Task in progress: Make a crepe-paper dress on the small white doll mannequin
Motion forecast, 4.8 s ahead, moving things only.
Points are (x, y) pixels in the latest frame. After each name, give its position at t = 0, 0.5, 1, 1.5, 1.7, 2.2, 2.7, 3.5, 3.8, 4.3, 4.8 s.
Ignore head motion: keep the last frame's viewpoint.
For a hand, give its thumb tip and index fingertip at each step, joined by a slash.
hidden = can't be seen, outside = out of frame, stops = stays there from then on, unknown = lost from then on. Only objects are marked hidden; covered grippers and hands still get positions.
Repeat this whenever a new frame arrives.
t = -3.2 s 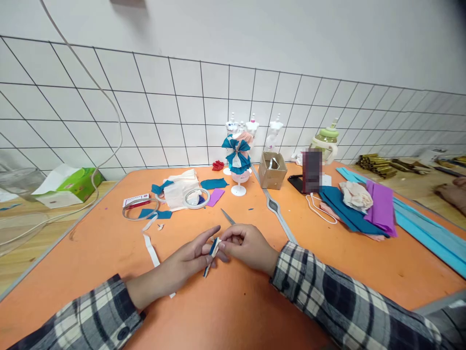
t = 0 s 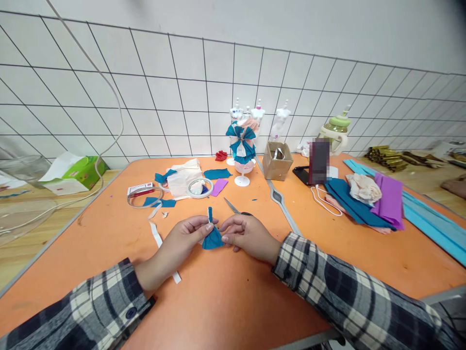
teal and cream crepe-paper bow: (212, 232) (217, 246) (218, 237) (220, 237) (218, 233) (218, 233) (218, 244) (210, 220) (204, 223) (209, 212) (212, 219)
left hand: (214, 225)/(218, 224) (225, 242)/(226, 238) (222, 233)/(223, 237) (221, 233)/(223, 234) (219, 228)/(220, 228) (218, 229)/(222, 230) (224, 239)/(226, 242) (217, 229)/(221, 225) (213, 226)/(216, 227) (215, 229)/(214, 223) (219, 234)/(218, 227)
right hand: (221, 240)/(220, 232) (223, 229)/(222, 225) (226, 225)/(223, 224) (224, 229)/(227, 231) (222, 234)/(228, 234) (224, 230)/(227, 230) (224, 232)/(221, 231) (225, 222)/(232, 221) (220, 232)/(223, 230) (223, 233)/(223, 235) (219, 238)/(220, 241)

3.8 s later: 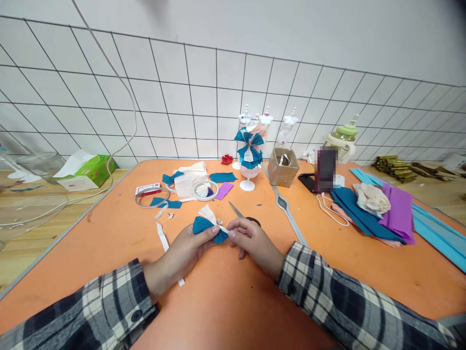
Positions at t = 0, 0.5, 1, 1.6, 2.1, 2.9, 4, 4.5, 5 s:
teal and cream crepe-paper bow: (211, 226) (216, 215) (219, 222) (221, 228) (229, 237) (232, 232) (262, 208) (262, 243) (232, 193)
small white mannequin in teal and peach paper dress: (249, 156) (249, 156) (249, 156) (249, 156) (249, 156) (249, 156) (248, 152) (216, 158) (208, 185)
left hand: (220, 229)/(223, 230) (222, 232)/(220, 226) (226, 237)/(224, 230) (227, 240)/(228, 231) (231, 251)/(233, 245) (227, 234)/(223, 241) (249, 191)/(252, 185) (223, 197)/(228, 195) (208, 220)/(210, 214)
right hand: (226, 236)/(228, 233) (228, 237)/(229, 238) (225, 242)/(225, 244) (238, 235)/(237, 236) (231, 235)/(231, 221) (235, 233)/(236, 212) (259, 206)/(257, 205) (262, 247)/(257, 243) (225, 205)/(222, 199)

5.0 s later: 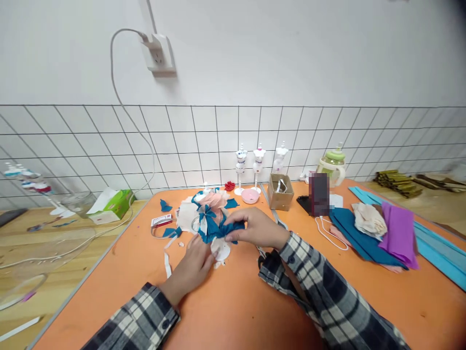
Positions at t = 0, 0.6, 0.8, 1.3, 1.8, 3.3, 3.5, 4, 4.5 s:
teal and cream crepe-paper bow: (230, 230) (223, 221) (223, 227) (227, 234) (223, 220) (227, 219) (224, 218) stops
small white mannequin in teal and peach paper dress: (213, 218) (213, 216) (213, 220) (218, 222) (221, 223) (227, 228) (225, 227) (221, 225) (225, 230)
left hand: (213, 251)/(216, 245) (216, 218)/(220, 214) (213, 212)/(216, 220) (219, 215)/(223, 222) (218, 215)/(222, 220) (233, 227)/(235, 227) (230, 224)/(230, 226) (229, 221)/(230, 219) (235, 229)/(234, 220)
right hand: (225, 242)/(223, 236) (222, 228)/(219, 221) (224, 234)/(222, 230) (225, 236)/(226, 236) (225, 220)/(228, 212) (224, 217)/(240, 207) (224, 216)/(239, 215) (232, 210)/(234, 212) (232, 214)/(233, 214)

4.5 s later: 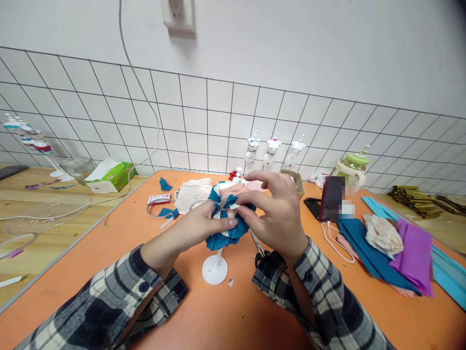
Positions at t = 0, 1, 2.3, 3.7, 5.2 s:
teal and cream crepe-paper bow: (226, 207) (226, 203) (226, 194) (235, 189) (207, 165)
small white mannequin in teal and peach paper dress: (227, 219) (224, 213) (226, 208) (230, 210) (208, 184)
left hand: (240, 220)/(239, 210) (240, 215)/(224, 199) (232, 202)/(226, 185) (231, 200)/(234, 190) unknown
right hand: (240, 202)/(240, 203) (240, 204)/(243, 205) (241, 199)/(246, 186) (253, 189)/(259, 182) (214, 225)/(206, 228)

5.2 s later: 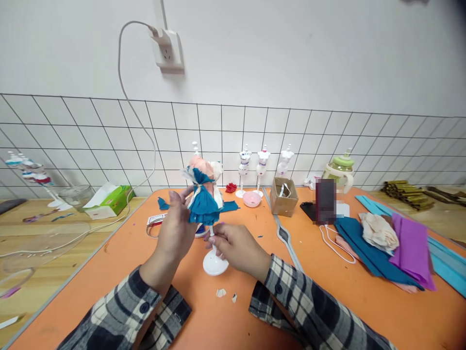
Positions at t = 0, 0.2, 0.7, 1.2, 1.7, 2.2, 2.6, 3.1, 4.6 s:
teal and cream crepe-paper bow: (202, 183) (209, 176) hidden hidden hidden hidden hidden hidden (190, 213)
small white mannequin in teal and peach paper dress: (205, 200) (215, 195) (205, 206) (217, 199) (226, 197) (211, 215) (213, 215) (210, 216) (200, 213)
right hand: (213, 240)/(205, 244) (217, 234)/(213, 240) (212, 242)/(213, 243) (221, 231)/(224, 232) (223, 227)/(226, 228) (202, 252)/(207, 253) (203, 252)/(208, 253) (206, 250)/(211, 251) (205, 254)/(204, 256)

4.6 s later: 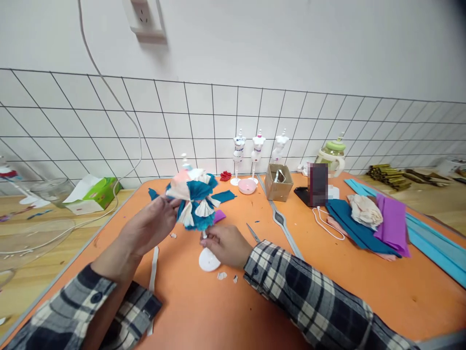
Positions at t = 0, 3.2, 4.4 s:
teal and cream crepe-paper bow: (185, 201) (170, 205) (209, 184)
small white mannequin in teal and peach paper dress: (196, 201) (176, 212) (210, 195)
left hand: (170, 200)/(187, 196) (153, 206)/(182, 197) (184, 204)/(179, 185)
right hand: (203, 242)/(203, 244) (188, 266)/(187, 262) (207, 233)/(207, 227)

